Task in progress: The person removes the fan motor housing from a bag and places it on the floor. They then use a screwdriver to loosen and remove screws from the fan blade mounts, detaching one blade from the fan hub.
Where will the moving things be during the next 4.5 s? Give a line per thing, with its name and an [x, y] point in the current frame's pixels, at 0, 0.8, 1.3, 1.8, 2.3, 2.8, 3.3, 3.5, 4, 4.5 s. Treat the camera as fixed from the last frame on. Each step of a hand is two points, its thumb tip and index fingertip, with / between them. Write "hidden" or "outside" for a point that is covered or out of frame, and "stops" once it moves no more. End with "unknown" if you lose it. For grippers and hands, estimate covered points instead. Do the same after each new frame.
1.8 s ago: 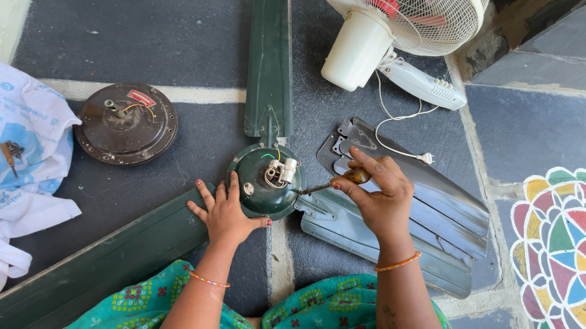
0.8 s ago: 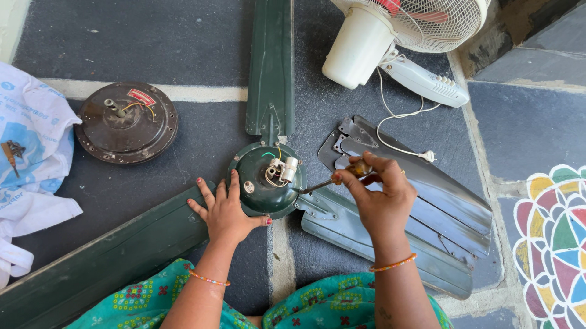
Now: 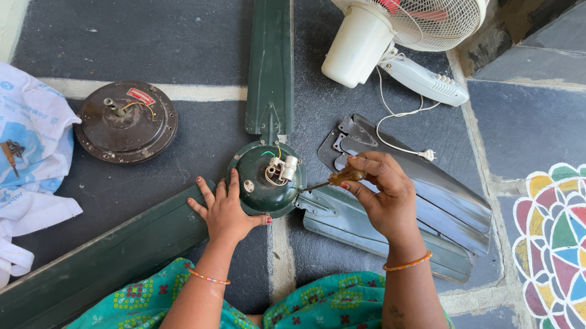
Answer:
right hand: [343, 183]/[352, 159] [339, 172]/[355, 150] [345, 183]/[349, 167] [355, 165]/[364, 160] [352, 170]/[368, 162] [347, 171]/[356, 161] [349, 169]/[353, 160] [340, 171]/[352, 165] [344, 173]/[357, 160] [358, 166]/[367, 158]

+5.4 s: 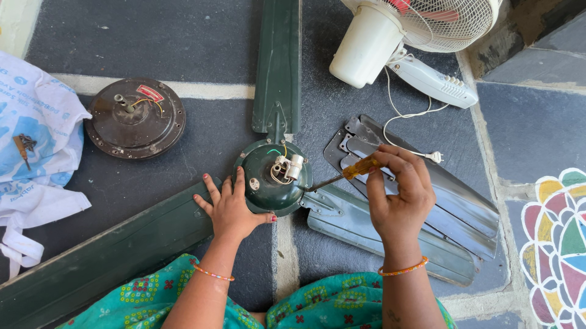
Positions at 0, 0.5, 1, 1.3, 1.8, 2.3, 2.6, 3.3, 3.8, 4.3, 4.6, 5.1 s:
right hand: [374, 165]/[379, 156] [376, 166]/[381, 163] [373, 161]/[383, 150] [368, 161]/[381, 145] [368, 162]/[382, 157] [374, 161]/[384, 159] [377, 163]/[382, 161] [377, 160]/[384, 158] [388, 162]/[400, 152] [377, 160]/[393, 151] [381, 162]/[392, 150] [379, 162]/[382, 155]

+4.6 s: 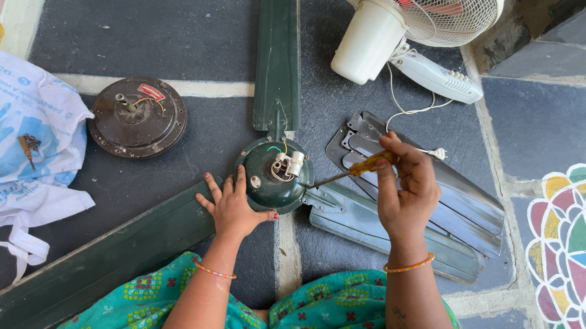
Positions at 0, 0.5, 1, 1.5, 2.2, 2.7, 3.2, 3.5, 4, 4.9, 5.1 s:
yellow-handled screwdriver: [353, 170] [353, 171] [354, 177] [354, 181] [330, 248] [311, 258] [296, 265] stops
small metal screw: [309, 186] [309, 186] [309, 186] [309, 186] [309, 186] [309, 186] [306, 186] [308, 185] [310, 185] [325, 175] [366, 165]
right hand: [381, 159]/[392, 147] [380, 159]/[382, 153] [385, 175]/[383, 166] [386, 184]/[389, 174] [323, 229]/[310, 223] [280, 256]/[269, 247] [306, 190]/[308, 184] [309, 189]/[314, 181] [312, 187]/[316, 185] [325, 175]/[332, 173] [366, 166]/[370, 161]

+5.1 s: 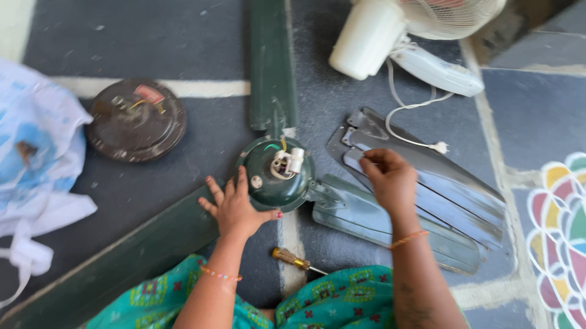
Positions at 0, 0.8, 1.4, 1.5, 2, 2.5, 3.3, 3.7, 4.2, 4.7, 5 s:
grey-green fan blade: [386, 222] [386, 222] [386, 222] [386, 222] [395, 225] [465, 223] [457, 229] [460, 222] stops
small metal screw: [363, 159] [400, 173] stops
left hand: [279, 216]/[239, 167] [280, 217]/[239, 169] [279, 218]/[237, 170] [279, 218]/[237, 169] [279, 217]/[238, 168] [283, 216]/[244, 167] [279, 217]/[238, 166] [283, 216]/[240, 166] [279, 218]/[245, 166] [263, 221]/[245, 169] [270, 223]/[248, 172]
right hand: [362, 160]/[367, 155] [403, 176]/[412, 176] [375, 209]/[385, 174] [360, 225]/[367, 174] [347, 243]/[345, 177] [422, 210]/[465, 162] [425, 203]/[464, 180] [378, 199]/[394, 167] [295, 214]/[319, 194] [309, 193]/[312, 183] [309, 193]/[311, 181]

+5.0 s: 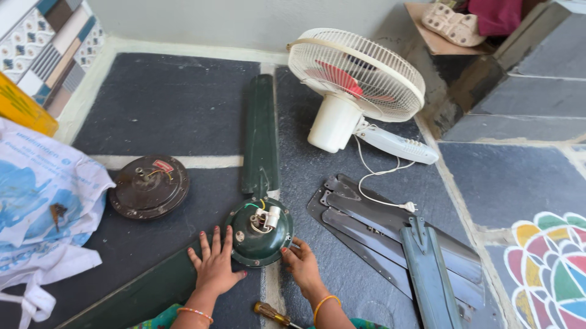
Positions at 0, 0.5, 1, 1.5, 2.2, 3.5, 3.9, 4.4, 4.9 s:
green ceiling fan: [259, 231] [264, 227] [262, 227] [249, 252] [228, 291] [273, 237] [273, 239] [268, 240] [273, 251]
left hand: [245, 276]/[229, 227] [264, 240]/[237, 208] [259, 209]/[260, 213] [239, 221]/[243, 232] [201, 269]/[202, 288] [296, 231]/[285, 240] [296, 232]/[284, 239] [290, 228]/[285, 230] [227, 271]/[223, 254]
right hand: [284, 248]/[289, 238] [286, 244]/[293, 229] [281, 249]/[290, 233] [268, 272]/[274, 258] [250, 322]/[251, 285] [264, 275]/[281, 258] [262, 276]/[280, 264] [258, 276]/[274, 267] [280, 328]/[279, 311]

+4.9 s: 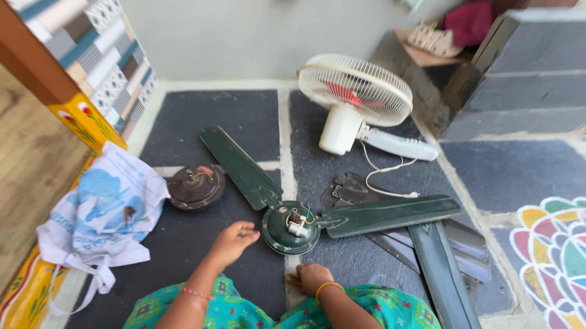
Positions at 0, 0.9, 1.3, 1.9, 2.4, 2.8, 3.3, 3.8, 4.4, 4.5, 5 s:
yellow-handled screwdriver: [294, 281] [380, 202] [360, 205] [328, 227] [330, 227] [325, 226] [325, 227] [319, 227] [323, 227] stops
left hand: [256, 237]/[252, 228] [262, 251]/[254, 233] [277, 243]/[265, 219] [293, 246]/[282, 212] [291, 258]/[275, 214] [286, 259]/[269, 215] [290, 256]/[269, 215] unknown
right hand: [301, 287]/[299, 275] [366, 207]/[393, 196] [352, 192]/[364, 185] [319, 208]/[331, 196] [320, 212]/[329, 200] [314, 212]/[325, 188] [319, 205]/[324, 189] [315, 206]/[315, 188] [307, 215]/[315, 196] stops

